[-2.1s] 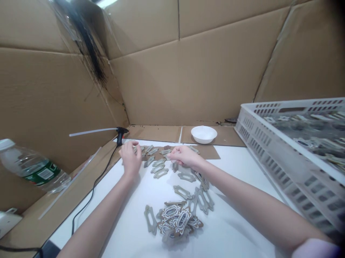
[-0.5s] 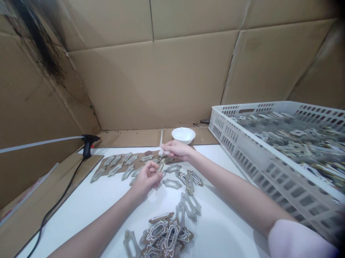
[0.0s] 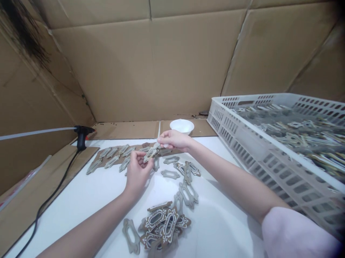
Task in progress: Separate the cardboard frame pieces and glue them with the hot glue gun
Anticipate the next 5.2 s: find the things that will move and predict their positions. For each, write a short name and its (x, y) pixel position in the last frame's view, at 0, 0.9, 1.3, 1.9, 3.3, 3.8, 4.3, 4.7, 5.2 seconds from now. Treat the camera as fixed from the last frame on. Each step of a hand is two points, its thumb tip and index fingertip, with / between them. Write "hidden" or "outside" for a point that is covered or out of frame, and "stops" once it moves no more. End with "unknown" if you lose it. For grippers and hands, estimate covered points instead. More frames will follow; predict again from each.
grey cardboard frame piece: (151, 153) (150, 153) (149, 154) (149, 151) (182, 144) stops
left hand: (152, 158)/(145, 156) (153, 159)/(147, 156) (153, 159)/(148, 156) (152, 157)/(145, 155) (174, 192)/(177, 196) (153, 244)/(177, 203) (165, 225)/(180, 205) (164, 209)/(176, 199) (165, 199)/(178, 192)
right hand: (156, 140)/(163, 143) (157, 152)/(156, 149) (156, 154)/(155, 151) (161, 150)/(155, 144) unknown

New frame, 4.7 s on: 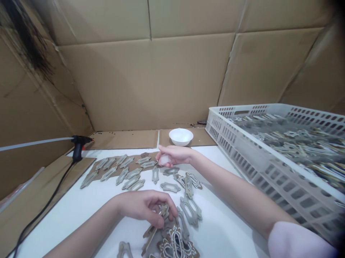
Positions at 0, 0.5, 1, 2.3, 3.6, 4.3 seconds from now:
grey cardboard frame piece: (163, 213) (165, 213) (166, 207) (169, 185) (178, 201) (180, 211)
patterned cardboard frame piece: (151, 237) (152, 231) (151, 227) stops
left hand: (165, 230)/(178, 217) (166, 218)/(179, 209) (165, 208)/(174, 199) (173, 187)/(174, 181) (173, 202)/(174, 198) (176, 212)/(171, 215)
right hand: (157, 147)/(157, 160) (162, 168)/(157, 163) (159, 163)/(161, 162) (163, 162)/(162, 165) (186, 205)/(177, 202) (188, 212)/(186, 220)

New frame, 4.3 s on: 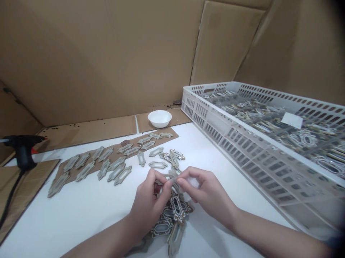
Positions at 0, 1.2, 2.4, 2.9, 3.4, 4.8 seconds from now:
grey cardboard frame piece: (171, 181) (170, 183) (162, 177) (146, 166) (147, 172) (154, 172)
left hand: (168, 184)/(165, 187) (168, 184)/(164, 184) (159, 177)/(158, 172) (148, 165)/(151, 163) (149, 171)/(151, 171) (162, 187)/(161, 187)
right hand: (179, 180)/(178, 186) (176, 181)/(181, 191) (180, 182)/(171, 180) (180, 166)/(174, 169) (179, 167)/(174, 170) (187, 173)/(196, 178)

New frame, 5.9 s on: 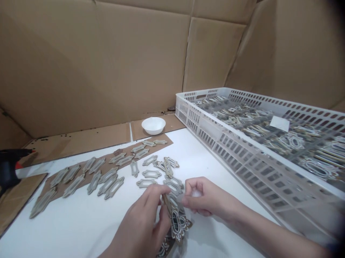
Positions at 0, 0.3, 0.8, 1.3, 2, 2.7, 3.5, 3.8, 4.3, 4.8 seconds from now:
patterned cardboard frame piece: (167, 204) (171, 191) (177, 194) (177, 200) (176, 195) (177, 196) (180, 195) (178, 195) (178, 199) (137, 192)
small white wad: (196, 193) (197, 194) (197, 192) (196, 198) (199, 193) (199, 196) (199, 195) (199, 196) (195, 201) hidden
left hand: (163, 206)/(171, 193) (165, 200)/(167, 192) (168, 202)/(171, 195) (173, 205)/(177, 203) (170, 205)/(169, 196) (171, 208)/(172, 199) (173, 208)/(174, 200) (171, 204)/(170, 196) (172, 206)/(176, 200) (134, 187)/(135, 195)
right hand: (180, 202)/(191, 201) (181, 202)/(191, 201) (180, 200)/(193, 198) (179, 210)/(190, 205) (183, 196)/(190, 200) (183, 198)/(192, 203) (183, 199)/(190, 192) (181, 202)/(181, 194) (180, 202)/(182, 197) (184, 180)/(190, 191)

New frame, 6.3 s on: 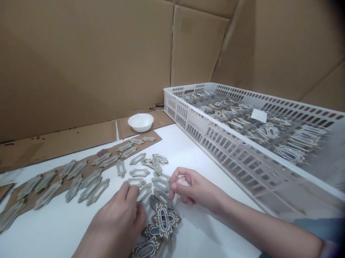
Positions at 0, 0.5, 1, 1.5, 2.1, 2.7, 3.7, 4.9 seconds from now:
grey cardboard frame piece: (143, 194) (159, 193) (161, 194) (161, 198) (164, 198) (148, 185) hidden (144, 192)
small white wad: (183, 182) (184, 185) (185, 187) (182, 195) (184, 192) hidden (181, 182) (184, 183)
left hand: (136, 204)/(138, 204) (154, 205)/(156, 196) (156, 206)/(158, 196) (157, 209)/(160, 196) (160, 211)/(162, 198) (141, 189)/(143, 187) (145, 199)/(149, 197) (144, 210)/(154, 199)
right hand: (171, 186)/(175, 185) (172, 186)/(169, 190) (172, 190)/(171, 187) (169, 196)/(170, 196) (168, 196)/(177, 196) (173, 172)/(174, 181) (170, 189)/(173, 186) (168, 188)/(175, 189)

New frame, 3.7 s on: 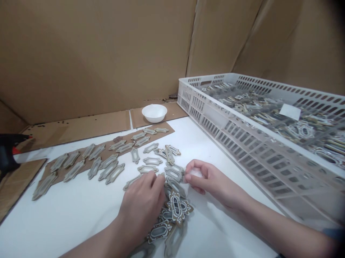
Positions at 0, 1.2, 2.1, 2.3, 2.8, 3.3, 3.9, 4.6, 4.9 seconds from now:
grey cardboard frame piece: hidden hidden (170, 181) (170, 182) (174, 185) (176, 183) (179, 184) (169, 185) (165, 183)
small white wad: (196, 173) (200, 173) (200, 179) (199, 179) (198, 180) (198, 181) (198, 185) hidden hidden
left hand: (159, 185)/(162, 183) (157, 195)/(166, 186) (158, 191)/(160, 201) (166, 190)/(164, 185) (166, 190)/(167, 185) (170, 194)/(171, 188) (172, 198)/(175, 194) (166, 193)/(164, 193) (165, 192)/(160, 196)
right hand: (185, 178)/(187, 175) (184, 177)/(190, 179) (183, 178)/(184, 180) (183, 180)/(185, 181) (183, 181)/(186, 184) (185, 182)/(188, 186) (184, 185)/(192, 188) (187, 167)/(198, 174) (187, 168)/(196, 175)

